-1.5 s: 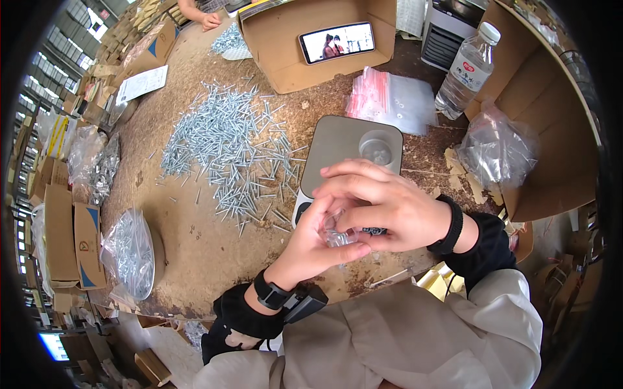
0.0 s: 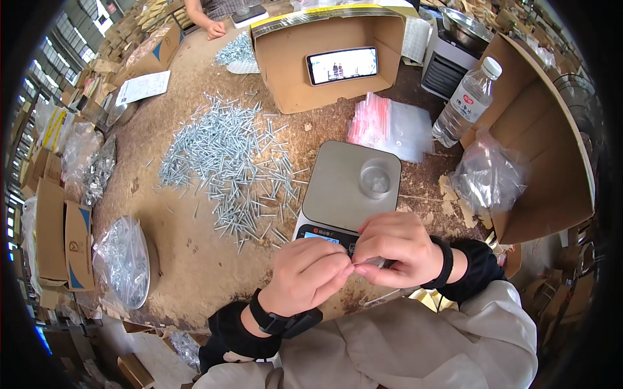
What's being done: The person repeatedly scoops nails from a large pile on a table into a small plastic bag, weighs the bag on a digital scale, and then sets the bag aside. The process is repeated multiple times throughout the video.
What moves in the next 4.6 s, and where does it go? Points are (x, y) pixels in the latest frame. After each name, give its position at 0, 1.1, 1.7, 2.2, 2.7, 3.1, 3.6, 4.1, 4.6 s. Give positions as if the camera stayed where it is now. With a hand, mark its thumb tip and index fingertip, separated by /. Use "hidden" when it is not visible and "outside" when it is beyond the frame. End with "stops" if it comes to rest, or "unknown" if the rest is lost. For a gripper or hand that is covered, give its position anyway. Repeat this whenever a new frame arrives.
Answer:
small clear plastic cup: (376, 179) (376, 179) (376, 179) (376, 179) (375, 179) (380, 176) (335, 243) (331, 232) (334, 229)
small clear zip bag: (366, 263) (331, 259) (122, 246) hidden hidden hidden hidden hidden hidden
handful of silver nails: hidden hidden hidden hidden hidden (226, 189) (330, 237) (330, 233) (333, 230)
left hand: (353, 267)/(345, 262) (297, 249)/(299, 249) (141, 259)/(135, 252) (242, 242)/(210, 195) (248, 209)/(237, 192) (235, 191)/(230, 186) (340, 254)/(329, 230) (323, 243)/(319, 226) (319, 250)/(317, 238)
right hand: (355, 267)/(361, 261) (364, 272)/(378, 263) (355, 272)/(370, 264) (360, 205)/(365, 148) (366, 203)/(366, 144) (385, 200)/(373, 146) (332, 262)/(321, 220) (335, 255)/(324, 212) (337, 255)/(328, 207)

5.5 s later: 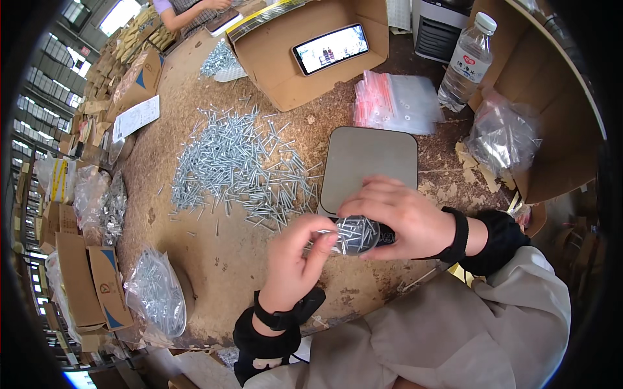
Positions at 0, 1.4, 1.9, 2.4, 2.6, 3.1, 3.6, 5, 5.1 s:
small clear plastic cup: (355, 235) (368, 193) (368, 191) (368, 191) (368, 191) (368, 191) (368, 191) (370, 197) (384, 229)
small clear zip bag: hidden hidden (423, 102) (384, 264) (386, 252) (392, 290) (395, 292) (338, 241) (353, 247)
handful of silver nails: (352, 235) (369, 194) (368, 192) (368, 192) (368, 192) (368, 192) (368, 192) (368, 200) (380, 231)
left hand: (336, 235)/(331, 229) (362, 196)/(363, 181) (295, 162)/(273, 149) (392, 273)/(379, 256) (390, 266)/(379, 255) (408, 315)/(389, 296) (407, 302)/(400, 295) (355, 243)/(343, 220) (372, 251)/(359, 225)
right hand: (366, 250)/(346, 215) (422, 122)/(421, 117) (426, 108)/(432, 103) (400, 262)/(398, 259) (399, 256)/(390, 252) (404, 284)/(394, 286) (405, 284)/(402, 284) (385, 218)/(345, 156) (400, 252)/(346, 185)

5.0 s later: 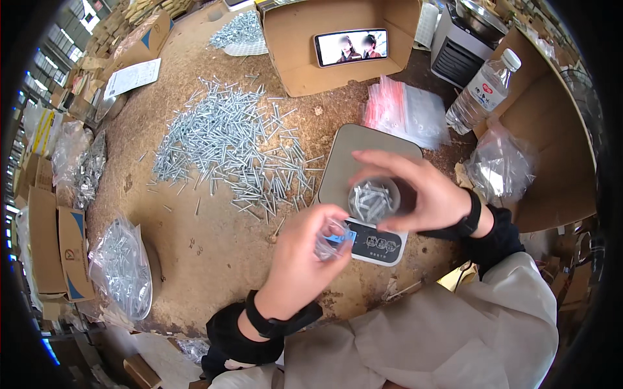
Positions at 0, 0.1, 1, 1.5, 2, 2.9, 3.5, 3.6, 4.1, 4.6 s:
small clear plastic cup: (373, 199) (385, 234) (402, 221) (398, 151) stops
small clear zip bag: (331, 240) (345, 249) (366, 267) (371, 272) (389, 263) (367, 283) (114, 264) (112, 258) hidden hidden
handful of silver nails: (371, 202) (382, 236) (363, 270) (372, 273) (392, 265) hidden hidden hidden hidden hidden
left hand: (347, 245)/(340, 219) (364, 256)/(356, 226) (384, 279)/(387, 251) (375, 281)/(379, 209) (381, 281)/(372, 276) (355, 280)/(354, 283) (115, 268)/(117, 272) (113, 271)/(115, 271) (107, 303)/(101, 289) (113, 277)/(103, 264)
right hand: (383, 223)/(357, 152) (396, 260)/(358, 182) (393, 252)/(379, 173) (387, 276)/(385, 266) (395, 274)/(401, 263) (408, 279)/(414, 271) (390, 257)/(400, 254) (388, 255)/(398, 254) (375, 253)/(385, 249) (398, 244)/(407, 238)

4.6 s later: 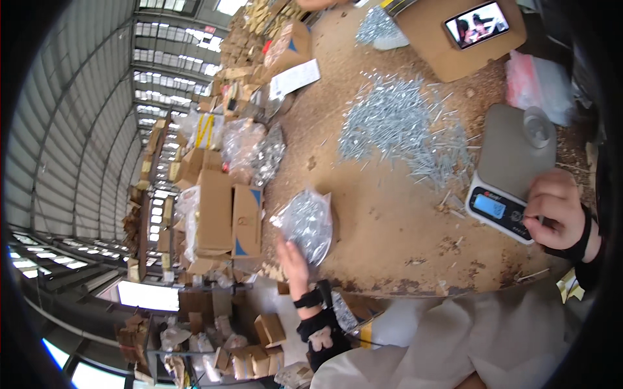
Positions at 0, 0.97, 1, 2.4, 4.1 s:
small clear plastic cup: (537, 127) (538, 130) (537, 130) (464, 187) (494, 166)
handful of silver nails: hidden hidden hidden (462, 185) (494, 166)
left hand: (289, 241)/(280, 231) (417, 162)/(401, 143) (418, 161)/(403, 143) (461, 194)/(466, 173) (470, 190)/(464, 171)
right hand: (529, 220)/(536, 215) (539, 162)/(533, 103) (539, 161)/(534, 102) (468, 213)/(464, 171) (544, 107)/(553, 104)

